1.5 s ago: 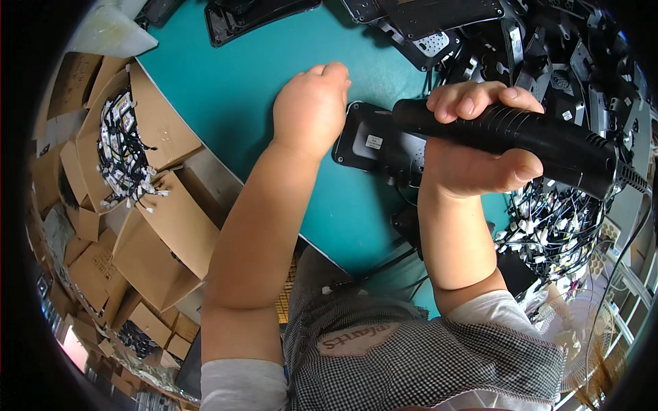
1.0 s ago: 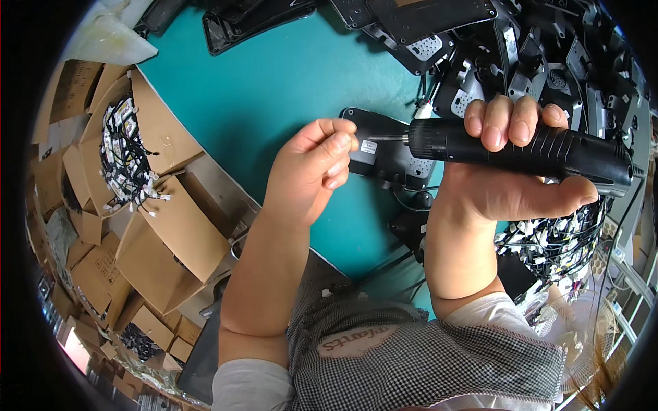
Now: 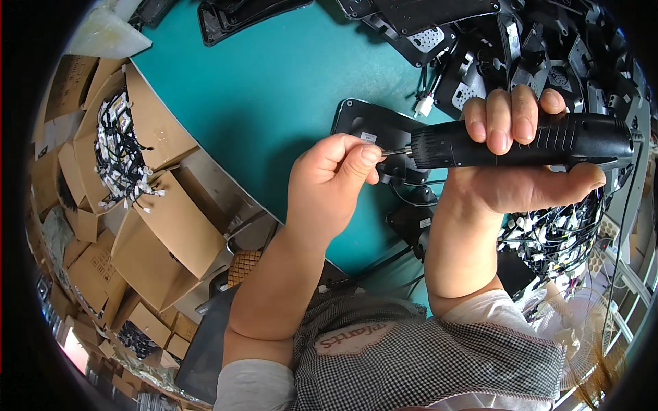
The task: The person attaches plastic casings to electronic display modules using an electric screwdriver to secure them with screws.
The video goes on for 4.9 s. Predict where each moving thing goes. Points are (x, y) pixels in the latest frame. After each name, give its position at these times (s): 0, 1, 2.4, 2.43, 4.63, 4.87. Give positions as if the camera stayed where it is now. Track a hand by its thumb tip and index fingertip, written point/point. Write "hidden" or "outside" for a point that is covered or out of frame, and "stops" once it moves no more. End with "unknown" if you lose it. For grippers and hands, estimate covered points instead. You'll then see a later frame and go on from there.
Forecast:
black electric screwdriver: (517, 142) (460, 94) (480, 167) (479, 168) (384, 253) (425, 212)
left hand: (369, 143)/(376, 155) (361, 161)/(353, 129) (281, 157)/(353, 132) (288, 159)/(353, 133) (362, 197)/(359, 196) (363, 189)/(359, 187)
right hand: (596, 204)/(560, 99) (403, 151)/(388, 44) (558, 232)/(503, 123) (556, 232)/(502, 124) (342, 305)/(349, 188) (390, 266)/(396, 150)

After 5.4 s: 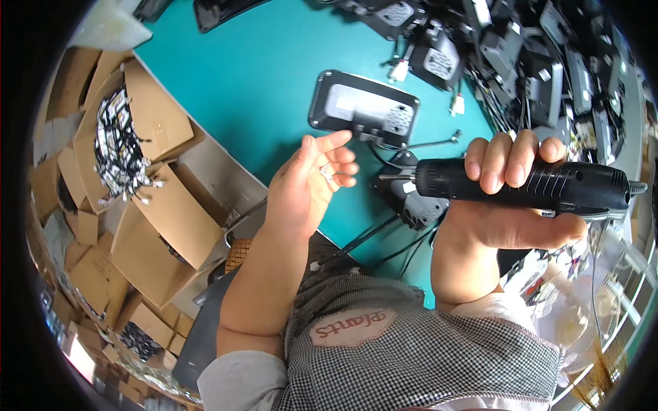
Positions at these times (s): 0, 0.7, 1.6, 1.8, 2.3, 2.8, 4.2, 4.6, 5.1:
black electric screwdriver: (519, 184) (550, 336) (527, 354) (527, 354) (530, 351) (533, 348) (546, 333) (552, 321) (553, 293)
handful of small silver screws: (328, 174) (466, 259) hidden hidden hidden hidden hidden hidden hidden
assembled black display unit with cables: (364, 108) (364, 108) (364, 108) (364, 108) (364, 108) (364, 108) (351, 90) (256, 148) (157, 289)
assembled black display unit with cables: (419, 200) (419, 200) (419, 200) (419, 200) (419, 200) (419, 200) (380, 194) (344, 192) (176, 296)
assembled black display unit with cables: hidden (459, 218) (459, 218) (459, 218) (459, 218) (453, 218) (406, 142) (341, 136) (165, 286)
left hand: (304, 136)/(346, 134) (479, 226)/(482, 239) (551, 289)/(537, 280) (545, 306)/(542, 284) (422, 264)/(426, 243) (438, 222)/(439, 214) (362, 145)/(365, 130) (284, 207)/(287, 200) (158, 301)/(152, 301)
right hand: (581, 257)/(562, 145) (552, 363)/(564, 328) (530, 374)/(543, 350) (530, 375)/(543, 351) (533, 371)/(545, 348) (537, 369)/(548, 343) (553, 348)/(559, 323) (562, 336)/(565, 310) (570, 310)/(567, 278)

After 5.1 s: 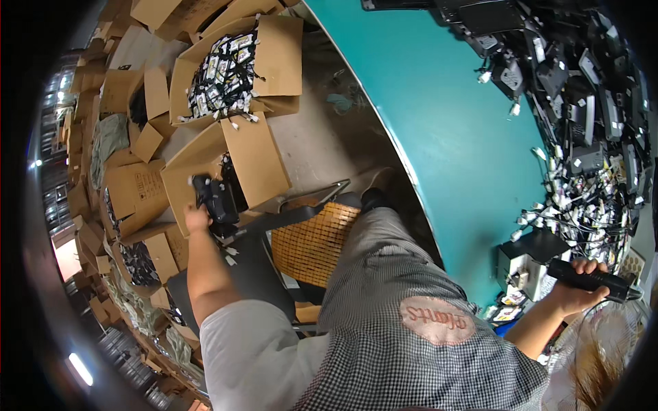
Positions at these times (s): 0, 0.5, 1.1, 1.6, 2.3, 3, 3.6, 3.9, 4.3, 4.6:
black electric screwdriver: (588, 281) (569, 217) (525, 211) (505, 217) (529, 229) stops
assembled black display unit with cables: (209, 195) (230, 180) hidden hidden hidden hidden hidden hidden hidden hidden
assembled black display unit with cables: (222, 211) (231, 189) hidden hidden hidden hidden hidden hidden hidden hidden
assembled black display unit with cables: (218, 197) (232, 177) hidden hidden hidden hidden hidden hidden hidden hidden
display module with white circuit board and cables: hidden hidden hidden hidden hidden (625, 232) (629, 227) (614, 217) (600, 207) (599, 206)
display module with white circuit board and cables: hidden hidden hidden hidden hidden (599, 228) (598, 231) (578, 210) (558, 200) (558, 200)
left hand: (203, 204)/(195, 203) (202, 193)/(203, 193) (256, 135)/(259, 130) (422, 129)/(423, 120) (545, 140)/(548, 137) (611, 213)/(615, 203) (620, 225)/(617, 217) (569, 203)/(573, 192) (591, 195)/(606, 183) (594, 193)/(596, 184)
right hand: (605, 294)/(601, 265) (584, 213)/(572, 200) (534, 200)/(534, 204) (497, 221)/(523, 226) (523, 221)/(543, 227) (527, 237)/(535, 231) (526, 241)/(532, 234) (526, 238)/(532, 230) (526, 241)/(532, 234) (529, 245)/(534, 238)

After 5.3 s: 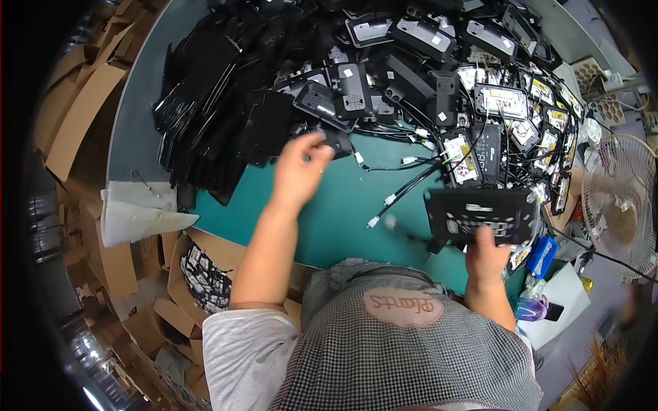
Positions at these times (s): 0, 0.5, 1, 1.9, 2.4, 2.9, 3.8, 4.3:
display module with white circuit board and cables: (480, 216) (449, 223) (428, 206) (432, 247) (431, 249) (409, 229) (400, 239) (336, 224)
glossy dark plastic front cover: (267, 125) (259, 116) (389, 213) (432, 251) (434, 256) (412, 236) (401, 242) (336, 223)
left hand: (328, 152)/(319, 137) (273, 130)/(269, 133) (367, 221)/(377, 214) (401, 272)/(417, 223) (398, 281)/(419, 234) (362, 238)/(365, 223) (390, 275)/(381, 214) (339, 245)/(321, 213)
right hand: (480, 225)/(487, 201) (466, 240)/(456, 220) (414, 221)/(410, 209) (417, 260)/(410, 244) (442, 242)/(424, 240) (451, 229)/(455, 201) (412, 244)/(395, 215) (377, 219)/(375, 203)

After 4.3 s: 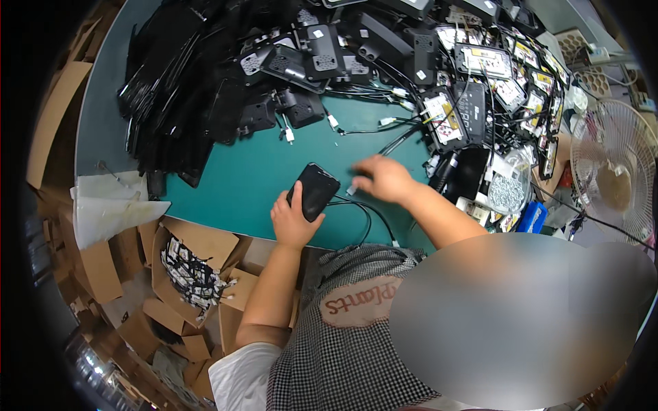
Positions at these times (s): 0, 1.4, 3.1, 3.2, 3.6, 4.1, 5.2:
display module with white circuit board and cables: (314, 192) (313, 184) (336, 203) (338, 204) (341, 216) (333, 199) (323, 226)
glossy dark plastic front cover: (314, 191) (311, 184) (334, 203) (337, 204) (339, 214) (331, 196) (322, 223)
black plastic back casing: hidden hidden (351, 219) (352, 219) (353, 216) (336, 202) (324, 229)
left hand: (319, 216)/(297, 182) (326, 218)/(289, 178) (353, 246)/(313, 191) (355, 249)/(315, 192) (349, 249)/(324, 227) (333, 230)/(310, 222) (322, 231)/(303, 208)
right hand: (358, 185)/(355, 168) (332, 187)/(325, 175) (333, 219)/(325, 153) (334, 218)/(327, 152) (364, 151)/(343, 158) (326, 155)/(349, 164) (333, 239)/(324, 213)

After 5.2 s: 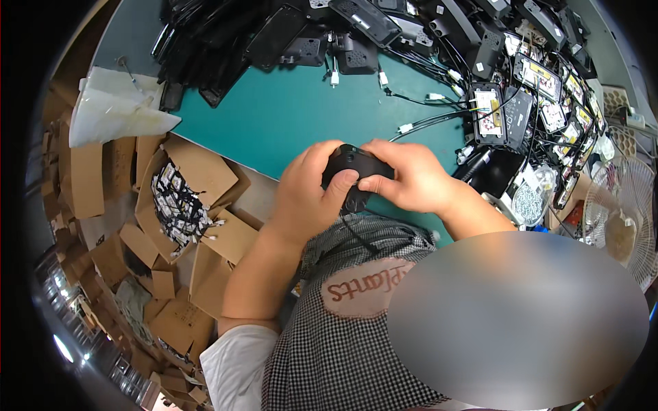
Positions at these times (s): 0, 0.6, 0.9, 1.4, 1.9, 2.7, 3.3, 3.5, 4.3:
display module with white circuit board and cables: (355, 173) (318, 161) (209, 164) (236, 132) (230, 128) stops
display module with white circuit board and cables: (487, 113) (487, 113) (487, 113) (487, 113) (487, 113) (484, 117) (473, 140) (441, 142) (421, 116)
glossy dark plastic front cover: (355, 170) (318, 159) (209, 164) (236, 132) (230, 128) stops
black plastic back casing: (355, 177) (318, 163) (209, 164) (236, 132) (230, 128) stops
left hand: (358, 175)/(343, 145) (288, 153)/(281, 134) (195, 150)/(194, 137) (218, 123)/(206, 112) (288, 104)/(278, 89) (361, 126)/(360, 115) (436, 175)/(451, 143) (423, 173)/(431, 135) (278, 48)/(274, 47)
right hand: (363, 189)/(362, 159) (340, 178)/(342, 155) (339, 158)/(337, 140) (323, 151)/(324, 136) (411, 77)/(414, 73) (491, 110)/(499, 104) (489, 168)/(503, 121) (423, 165)/(416, 136) (430, 124)/(418, 117)

